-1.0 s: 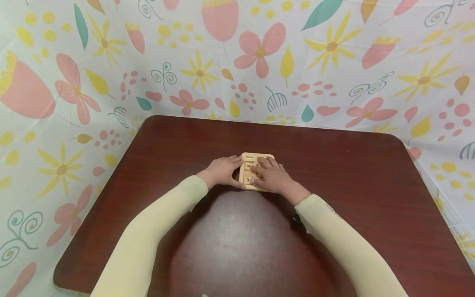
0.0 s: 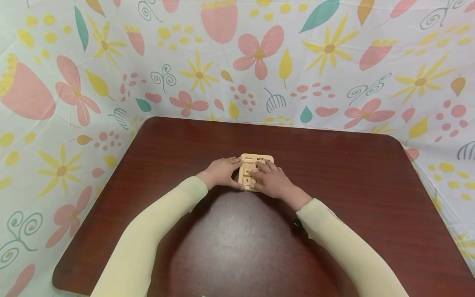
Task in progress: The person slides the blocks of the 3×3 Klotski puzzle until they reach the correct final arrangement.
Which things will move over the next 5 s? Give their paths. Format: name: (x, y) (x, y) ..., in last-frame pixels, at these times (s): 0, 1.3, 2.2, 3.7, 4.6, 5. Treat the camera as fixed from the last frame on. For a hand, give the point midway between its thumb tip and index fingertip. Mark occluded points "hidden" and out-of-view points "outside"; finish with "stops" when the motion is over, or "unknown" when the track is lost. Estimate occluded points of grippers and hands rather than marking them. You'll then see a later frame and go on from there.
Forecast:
right hand: (257, 179) (264, 173) (266, 173) (263, 173) stops

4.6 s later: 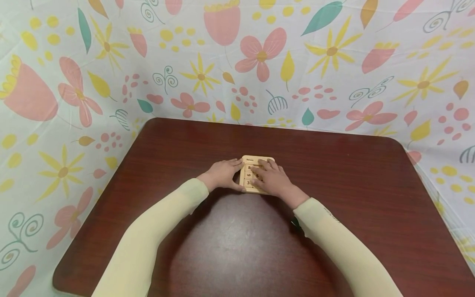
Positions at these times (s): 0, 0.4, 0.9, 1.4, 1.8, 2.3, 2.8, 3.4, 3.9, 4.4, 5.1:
right hand: (259, 174) (262, 174) (273, 174) stops

